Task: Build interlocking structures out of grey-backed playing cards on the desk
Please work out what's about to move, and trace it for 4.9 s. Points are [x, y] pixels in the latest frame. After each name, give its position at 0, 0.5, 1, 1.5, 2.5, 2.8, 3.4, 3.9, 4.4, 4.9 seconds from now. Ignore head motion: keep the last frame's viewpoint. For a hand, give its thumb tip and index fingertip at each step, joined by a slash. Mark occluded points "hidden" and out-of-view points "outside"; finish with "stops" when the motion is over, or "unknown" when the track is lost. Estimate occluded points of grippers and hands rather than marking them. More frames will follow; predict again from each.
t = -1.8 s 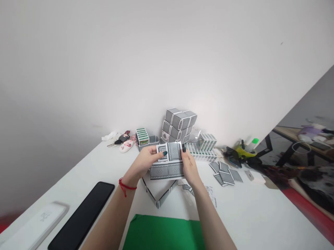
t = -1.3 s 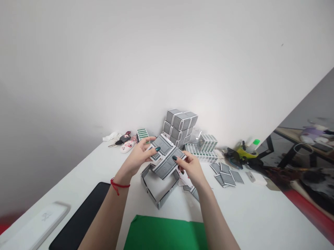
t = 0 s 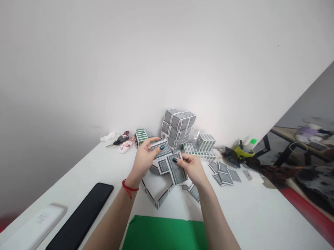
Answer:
interlocked grey playing-card panel: [175, 168] [204, 156] [187, 152] [171, 165] [162, 161] [157, 157] [155, 157] stops
small folded grey card section: [160, 148] [178, 158] [182, 161] [187, 163] hidden hidden hidden hidden hidden hidden
grey-backed playing card: hidden hidden hidden [206, 172] [187, 160] [180, 161] [177, 160] [180, 160] [178, 161] [175, 163]
left hand: [164, 146]/[159, 140] [180, 165]/[175, 146] [183, 161]/[179, 155] [170, 149]/[170, 152] [161, 148]/[158, 142] [154, 140]/[153, 140] stops
right hand: [174, 159]/[175, 163] [208, 149]/[208, 151] [196, 147]/[195, 148] [202, 178]/[207, 179] [188, 157]/[185, 156] [182, 158]/[179, 156] [180, 155]/[177, 156] [182, 155]/[178, 156] [179, 158]/[176, 151] [177, 158]/[175, 154]

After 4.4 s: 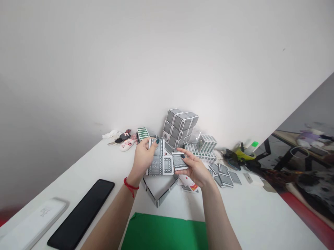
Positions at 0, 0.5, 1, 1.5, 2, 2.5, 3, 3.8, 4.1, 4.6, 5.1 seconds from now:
grey-backed playing card: [180, 161] [176, 163] [173, 162] [173, 161] [173, 160] [172, 161] [173, 161] [172, 160] stops
left hand: [160, 142]/[158, 141] [158, 141]/[156, 140] [157, 140]/[155, 139] [160, 142]/[158, 137] [157, 143]/[154, 135] [157, 143]/[155, 135] [157, 142]/[155, 135] [156, 141]/[154, 134] [158, 142]/[156, 136] [157, 140]/[154, 132] [156, 140]/[153, 132]
right hand: [181, 158]/[178, 151] [179, 158]/[177, 153] [171, 164]/[172, 153] [169, 160]/[174, 152] [172, 160]/[176, 150] [169, 160]/[172, 151] [170, 160]/[174, 152] [170, 161]/[173, 153] [171, 160]/[174, 152] [173, 163]/[172, 156] [173, 161]/[172, 159]

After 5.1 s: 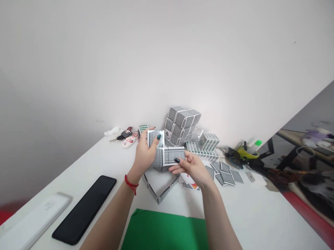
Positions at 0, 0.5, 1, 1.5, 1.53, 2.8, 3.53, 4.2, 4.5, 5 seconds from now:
interlocked grey playing-card panel: [158, 150] [157, 149] [164, 143] [164, 143] [164, 143] [167, 142] stops
grey-backed playing card: [174, 156] [172, 156] [178, 152] [177, 154] [178, 154] [194, 148] [189, 148] [187, 149] [185, 148] [183, 152]
left hand: [158, 137]/[154, 130] [158, 137]/[154, 130] [170, 147]/[168, 138] [168, 148]/[163, 137] [168, 147]/[163, 136] [167, 149]/[160, 135] [167, 151]/[163, 137] [167, 151]/[164, 137] stops
right hand: [174, 159]/[174, 157] [170, 156]/[171, 152] [175, 153]/[177, 151] [182, 153]/[182, 152] [182, 153]/[183, 152] [196, 149]/[195, 149] [191, 149]/[192, 148] [188, 149]/[190, 154] [186, 149]/[189, 153] [181, 154]/[185, 158]

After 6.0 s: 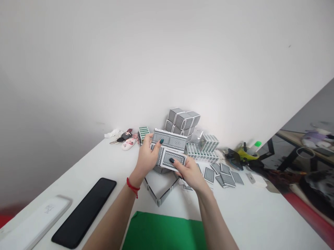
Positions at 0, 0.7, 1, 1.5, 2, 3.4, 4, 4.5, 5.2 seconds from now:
interlocked grey playing-card panel: [169, 143] [173, 144] [173, 144] [174, 144] [171, 139] [175, 142] [170, 149] [166, 146] [159, 142]
grey-backed playing card: [173, 160] [177, 158] [177, 159] [177, 159] [172, 152] [184, 150] [180, 150] hidden hidden
grey-backed red diamond playing card: hidden hidden hidden hidden hidden hidden hidden [189, 179] [192, 155]
left hand: [161, 142]/[159, 137] [165, 142]/[162, 140] [164, 143]/[162, 140] [166, 144]/[163, 141] [161, 145]/[158, 141] [173, 151]/[173, 145] [174, 155]/[176, 151] [168, 148]/[170, 146] [160, 145]/[159, 141]
right hand: [172, 159]/[171, 163] [172, 155]/[171, 156] [173, 154]/[171, 153] [173, 155]/[172, 154] [171, 160]/[169, 150] [189, 151]/[194, 145] [191, 153]/[191, 150] [186, 178]/[187, 173] [193, 155]/[197, 158]

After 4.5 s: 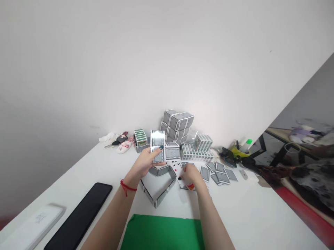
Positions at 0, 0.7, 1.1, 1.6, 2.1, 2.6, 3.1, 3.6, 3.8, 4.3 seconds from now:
interlocked grey playing-card panel: [161, 148] [154, 144] [155, 145] [153, 145] [152, 143] [155, 143] [156, 143] [157, 144] stops
grey-backed red diamond playing card: [185, 179] [186, 155] [174, 158] [175, 158] [175, 159] [174, 161] [173, 163] [174, 165] [173, 165] [176, 166]
left hand: [163, 149]/[165, 147] [155, 147]/[154, 143] [156, 148]/[156, 144] [156, 148]/[155, 144] [157, 147]/[155, 140] [160, 147]/[158, 141] [164, 148]/[161, 142] [165, 150]/[163, 145] [164, 150]/[162, 146] [167, 152]/[165, 148]
right hand: [183, 178]/[184, 173] [187, 155]/[192, 158] [179, 156]/[180, 153] [175, 156]/[177, 156] [175, 154]/[182, 149] [174, 154]/[180, 150] [174, 155]/[178, 148] [172, 157]/[173, 152] [172, 158]/[171, 153] [173, 162]/[171, 157]

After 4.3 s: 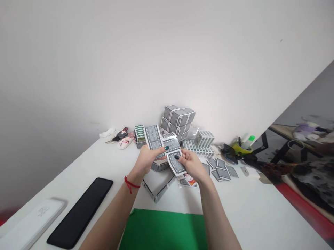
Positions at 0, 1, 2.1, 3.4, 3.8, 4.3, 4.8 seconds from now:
interlocked grey playing-card panel: [159, 140] [159, 141] [150, 136] [155, 142] [161, 144] [164, 147] [165, 149]
grey-backed red diamond playing card: [176, 162] [177, 163] [174, 150] [168, 158] [171, 158] [175, 154] [177, 158]
left hand: [167, 147]/[165, 143] [168, 149]/[166, 143] [160, 141]/[158, 137] [159, 141]/[153, 129] [165, 144]/[159, 133] [171, 153]/[166, 133] [171, 157]/[169, 133]
right hand: [174, 158]/[171, 153] [174, 155]/[173, 150] [175, 149]/[173, 154] [167, 160]/[160, 156] [170, 158]/[164, 158] [174, 159]/[170, 160] [175, 160]/[169, 161]

